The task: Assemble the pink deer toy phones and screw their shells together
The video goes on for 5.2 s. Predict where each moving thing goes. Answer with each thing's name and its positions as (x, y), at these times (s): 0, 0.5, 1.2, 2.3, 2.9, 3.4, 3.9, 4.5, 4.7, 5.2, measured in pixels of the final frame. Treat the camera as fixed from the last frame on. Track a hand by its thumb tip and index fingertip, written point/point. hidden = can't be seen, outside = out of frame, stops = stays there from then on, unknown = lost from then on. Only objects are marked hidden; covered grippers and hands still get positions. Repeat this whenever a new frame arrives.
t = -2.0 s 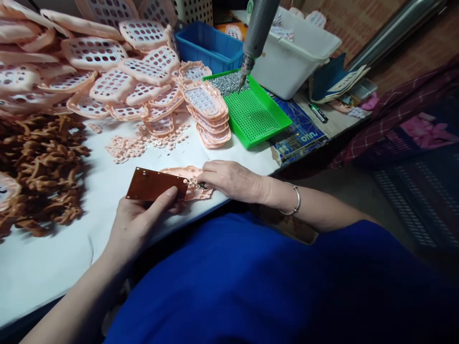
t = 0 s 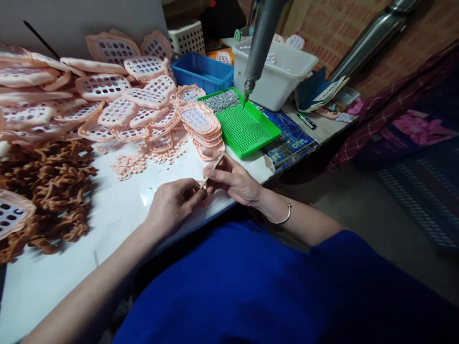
green and brown circuit board: (213, 172) (217, 172) (219, 174) (223, 182) (222, 205) (227, 193) (224, 210) (206, 179) stops
pink toy phone shell: (200, 193) (194, 194) (190, 193) (187, 191) (184, 191) (189, 191) (190, 191) (186, 191) stops
left hand: (207, 191)/(200, 200) (205, 192)/(200, 198) (195, 198)/(199, 198) (196, 199)/(200, 199) (192, 204)/(199, 202) (198, 197)/(198, 199) (199, 195)/(196, 201) (191, 199)/(197, 199) (189, 205)/(197, 203) (204, 203)/(196, 201)
right hand: (202, 179)/(202, 154) (214, 181)/(209, 150) (218, 182)/(223, 172) (222, 189)/(225, 180) (225, 203)/(221, 204) (224, 194)/(223, 193) (230, 207)/(222, 213) (205, 181)/(211, 181) (205, 181)/(210, 179) (206, 179)/(208, 176)

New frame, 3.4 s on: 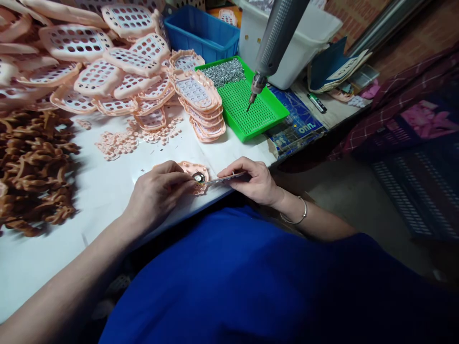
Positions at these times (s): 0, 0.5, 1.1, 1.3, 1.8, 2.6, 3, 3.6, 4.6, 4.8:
green and brown circuit board: (227, 179) (223, 196) (204, 162) (205, 162) (207, 160) (208, 160) (212, 164) (218, 172) (216, 183) (207, 165)
left hand: (195, 181)/(195, 184) (197, 180)/(193, 186) (188, 183)/(194, 183) (185, 190)/(194, 188) (202, 188)/(193, 186) (193, 185)/(198, 185) (193, 183)/(193, 187) (194, 184)/(193, 189) (193, 182)/(187, 187) (191, 180)/(185, 185)
right hand: (224, 180)/(223, 179) (230, 193)/(221, 199) (203, 164)/(210, 165) (204, 164)/(209, 163) (205, 162)/(207, 159) (206, 162)/(209, 158) (212, 165)/(213, 161) (214, 172)/(214, 170) (218, 180)/(211, 181) (210, 167)/(210, 163)

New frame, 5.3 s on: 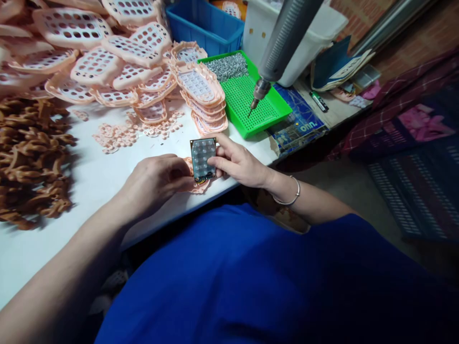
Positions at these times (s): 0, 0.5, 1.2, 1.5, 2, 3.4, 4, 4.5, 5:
green and brown circuit board: (204, 159) (203, 159) (191, 161) (188, 162) (180, 168) (178, 179) (183, 177) (188, 175) (195, 175)
pink toy phone shell: (189, 175) (189, 175) (192, 179) (190, 179) (178, 179) (174, 183) (188, 184) (191, 178) (197, 178)
gray electric screwdriver: (286, 40) (286, 40) (286, 40) (286, 40) (286, 40) (286, 40) (286, 40) (286, 40) outside
left hand: (193, 179)/(187, 183) (192, 179)/(187, 183) (194, 177)/(187, 175) (193, 178)/(173, 166) (171, 186)/(163, 150) (168, 193)/(152, 159) (178, 192)/(183, 175) (184, 192)/(186, 177) (179, 192)/(196, 174)
right hand: (206, 161)/(199, 146) (205, 160)/(212, 156) (198, 160)/(193, 153) (193, 159)/(191, 154) (181, 163)/(177, 159) (180, 188)/(174, 173) (180, 185)/(175, 172) (349, 12)/outside outside/(305, 3)

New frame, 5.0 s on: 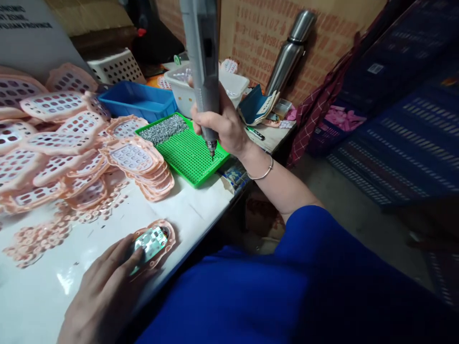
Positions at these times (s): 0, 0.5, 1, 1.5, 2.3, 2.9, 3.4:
green and brown circuit board: (148, 247) (174, 220) (179, 217) (179, 216) (179, 217) (177, 217) (173, 221)
pink toy phone shell: (152, 249) (179, 223) (181, 219) (182, 218) (182, 217) (180, 219) (177, 222)
gray electric screwdriver: (204, 62) (227, 82) (222, 86) (193, 121) (181, 128) (206, 89) (229, 81)
left hand: (132, 276)/(146, 250) (173, 240)/(178, 222) (173, 238)/(180, 226) (171, 237)/(179, 233) (170, 239)/(180, 233) (171, 237)/(178, 225) (168, 241)/(177, 224)
right hand: (185, 101)/(190, 95) (196, 108)/(199, 114) (196, 110)/(202, 113) (140, 159)/(134, 134) (142, 174)/(144, 151) (166, 128)/(175, 103) (199, 111)/(208, 112)

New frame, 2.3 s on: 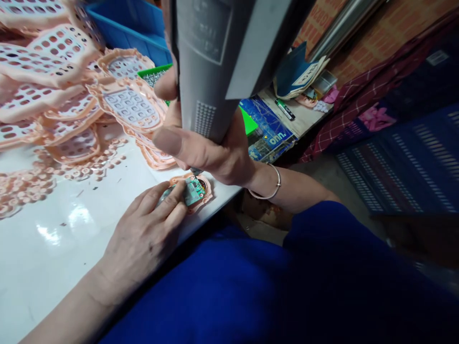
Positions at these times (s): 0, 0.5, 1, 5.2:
gray electric screwdriver: (219, 62) outside outside (127, 99)
left hand: (174, 216)/(185, 211) (176, 214)/(184, 202) (172, 218)/(183, 200) (160, 226)/(162, 225)

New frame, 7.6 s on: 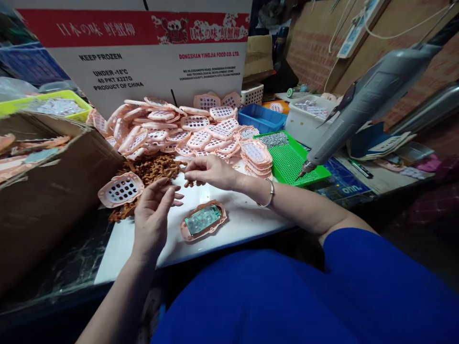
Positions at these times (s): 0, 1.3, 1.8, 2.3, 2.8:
pink toy phone shell: (204, 222) (221, 219) (208, 220) stops
brown plastic antler piece: (184, 171) (228, 210) (222, 200) stops
left hand: (175, 188)/(168, 181) (212, 221)/(234, 217) (211, 227)/(211, 206) stops
right hand: (184, 177)/(186, 178) (230, 206)/(231, 207) (223, 210)/(225, 209) (226, 210)/(229, 215) (226, 213)/(230, 217)

